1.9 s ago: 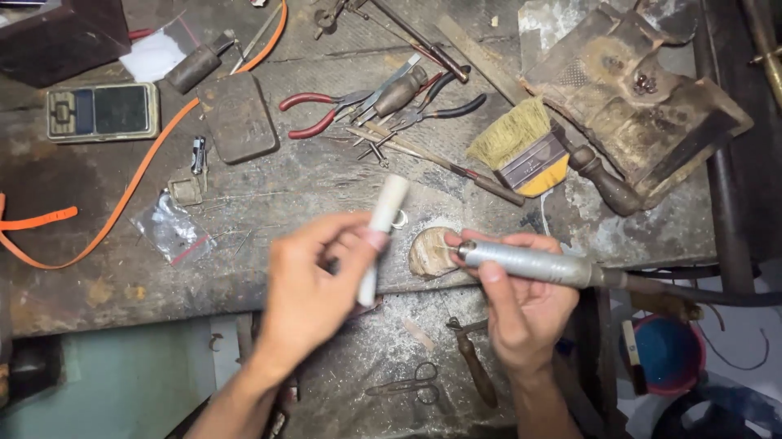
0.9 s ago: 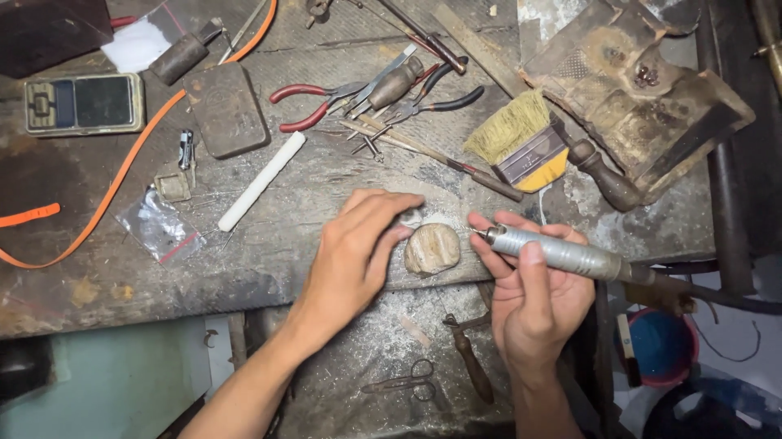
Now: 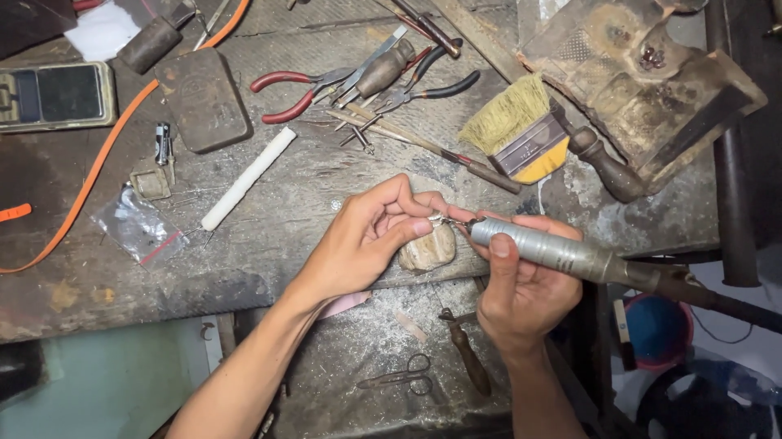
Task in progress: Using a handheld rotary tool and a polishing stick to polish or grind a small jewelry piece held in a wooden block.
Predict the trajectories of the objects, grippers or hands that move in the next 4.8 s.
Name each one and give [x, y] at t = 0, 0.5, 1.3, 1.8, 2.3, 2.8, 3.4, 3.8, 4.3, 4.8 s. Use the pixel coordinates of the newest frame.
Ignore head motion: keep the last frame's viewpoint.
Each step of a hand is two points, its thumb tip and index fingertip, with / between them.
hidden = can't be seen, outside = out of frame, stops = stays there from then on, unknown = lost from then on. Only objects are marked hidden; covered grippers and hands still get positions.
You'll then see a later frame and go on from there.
silver rotary tool handpiece: [544, 250] [535, 249] [560, 249] [542, 249] [537, 244] [538, 245] [566, 246] [549, 238] [549, 233] [563, 233]
left hand: [432, 224]/[408, 230] [430, 221]/[416, 231] [430, 220]/[405, 229] [435, 226]/[411, 231] [430, 223]/[398, 225] [432, 223]/[403, 228] [435, 229]/[425, 208] [441, 238]/[429, 214] [445, 241]/[434, 212] [432, 229]/[437, 199]
right hand: [497, 234]/[519, 221] [478, 231]/[501, 212] [506, 227]/[516, 216] [488, 231]/[509, 220] [477, 225]/[494, 213] [475, 228]/[494, 214] [522, 232]/[521, 218] [515, 229]/[504, 213] [520, 224]/[511, 212] [530, 222]/[522, 211]

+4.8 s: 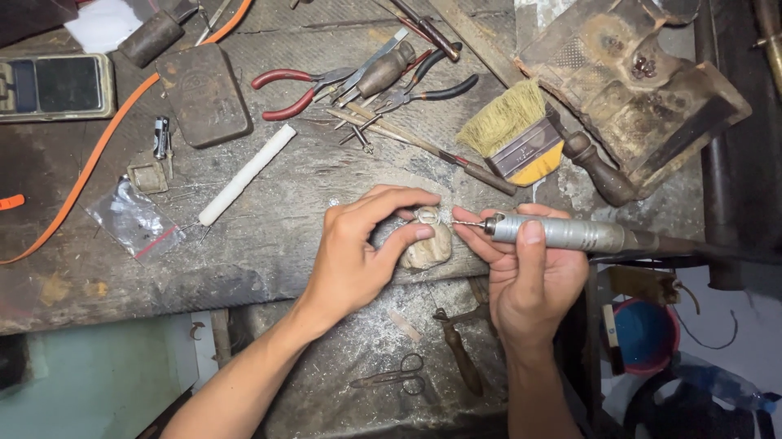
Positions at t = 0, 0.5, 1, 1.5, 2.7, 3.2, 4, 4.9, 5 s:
silver rotary tool handpiece: [558, 234] [565, 239] [582, 269] [580, 275] [576, 273] [569, 272] [555, 291] [560, 253] [553, 250]
white polishing stick: [247, 174] [247, 174] [247, 174] [247, 174] [247, 174] [280, 190] [375, 261] [226, 156] [226, 156]
small silver ring: [428, 217] [423, 213] [378, 235] [355, 237] [355, 237] [355, 237] [355, 237] [431, 222] [432, 220]
left hand: [431, 228]/[437, 199] [421, 225]/[432, 201] [381, 258]/[382, 245] [417, 335]/[405, 346] [420, 357]/[412, 307] [277, 204]/[274, 189] [376, 282]/[372, 256] [429, 233]/[438, 223] [427, 230]/[436, 220]
right hand: [527, 223]/[519, 212] [534, 229]/[534, 215] [548, 260]/[553, 243] [549, 267]/[552, 250] [546, 264]/[551, 247] [538, 264]/[544, 247] [518, 285]/[522, 268] [530, 247]/[532, 223] [518, 241]/[527, 222]

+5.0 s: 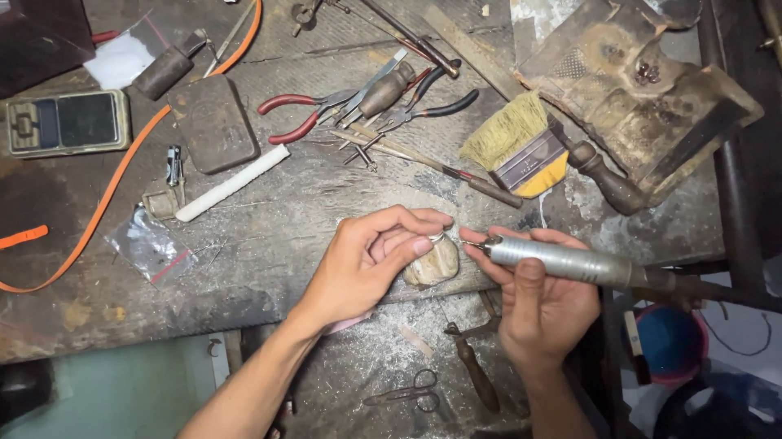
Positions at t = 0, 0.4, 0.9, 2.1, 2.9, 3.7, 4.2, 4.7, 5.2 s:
silver rotary tool handpiece: [560, 262] [545, 266] [547, 261] [544, 263] stops
left hand: [431, 246]/[439, 236] [429, 245]/[436, 240] [428, 242]/[428, 242] [430, 238]/[411, 250] [429, 240]/[412, 251] [422, 239]/[403, 256] stops
right hand: [522, 255]/[531, 235] [507, 253]/[529, 239] [509, 247]/[530, 235] [505, 247]/[532, 238] [503, 249]/[533, 238] [492, 247]/[522, 241] [492, 247]/[523, 241] [500, 247]/[529, 240] [501, 246]/[527, 241]

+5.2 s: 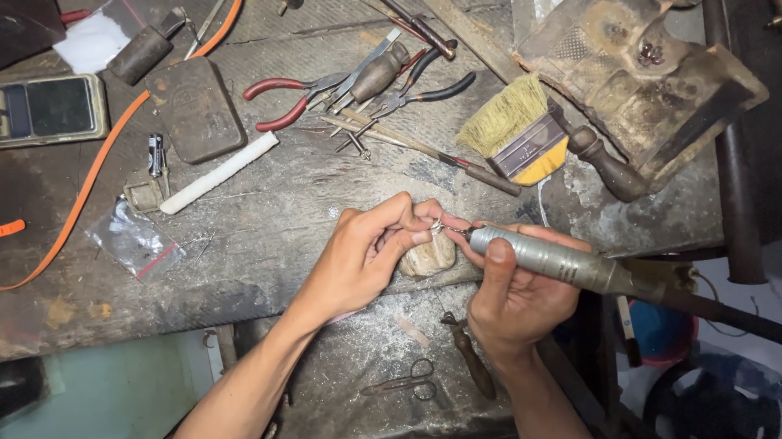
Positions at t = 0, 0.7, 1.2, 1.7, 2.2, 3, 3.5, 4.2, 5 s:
right hand: [500, 237]/[526, 231] [490, 237]/[520, 230] [485, 239]/[517, 233] [485, 239]/[517, 231] [484, 237]/[516, 231] [476, 237]/[505, 228] stops

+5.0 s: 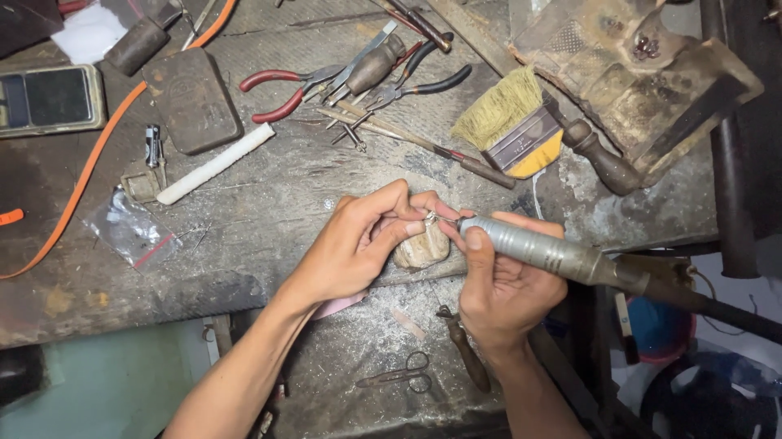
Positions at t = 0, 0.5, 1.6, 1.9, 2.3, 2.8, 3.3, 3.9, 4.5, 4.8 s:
silver rotary tool handpiece: [533, 249] [543, 255] [523, 255] [550, 254] [578, 249] [580, 253] [530, 261] [503, 283] [540, 255] [548, 246]
white polishing stick: [216, 163] [216, 163] [216, 163] [216, 163] [216, 163] [216, 163] [210, 167] [379, 261] [199, 170] [199, 170]
small silver ring: [430, 218] [426, 217] [430, 218] [425, 215] [418, 218] [365, 235] [365, 235] [365, 235] [365, 235] [419, 211]
left hand: [416, 220]/[403, 231] [416, 217]/[398, 227] [424, 223]/[409, 232] [417, 218]/[413, 222] [419, 229]/[409, 204] [311, 218]/[327, 198] [193, 190]/[204, 158] [378, 272]/[382, 253] [366, 249]/[381, 217] [414, 218]/[422, 182]
right hand: [470, 227]/[494, 219] [488, 233]/[512, 224] [463, 234]/[498, 220] [489, 229]/[517, 215] [517, 233]/[586, 213] [526, 247]/[573, 226] [486, 262]/[516, 242] [458, 277]/[497, 261] [493, 245]/[549, 229] [513, 235]/[526, 213]

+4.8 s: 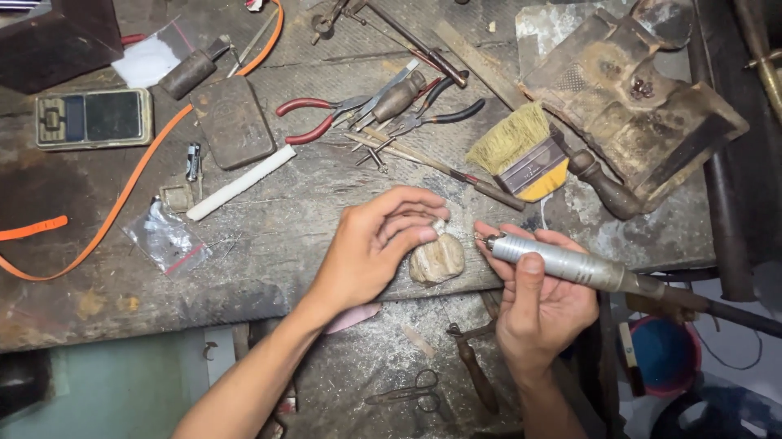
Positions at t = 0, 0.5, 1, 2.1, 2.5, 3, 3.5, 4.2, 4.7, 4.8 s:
silver rotary tool handpiece: [557, 262] [551, 267] [542, 263] [543, 257] [543, 253] [547, 252] [546, 254] [544, 257] [555, 258] [555, 259]
left hand: [434, 233]/[442, 200] [442, 237]/[429, 244] [445, 231]/[424, 242] [443, 234]/[417, 241] [443, 235]/[419, 240] [447, 233]/[439, 242] [449, 237]/[439, 238] [454, 235]/[444, 237] [449, 237]/[453, 227] [444, 229]/[435, 240]
right hand: [525, 251]/[536, 233] [517, 255]/[538, 240] [505, 250]/[529, 236] [486, 237]/[512, 231] [487, 237]/[510, 229] [497, 237]/[516, 227] [496, 241]/[516, 227] [488, 239]/[509, 225] [503, 242]/[522, 233] [501, 239]/[523, 235]

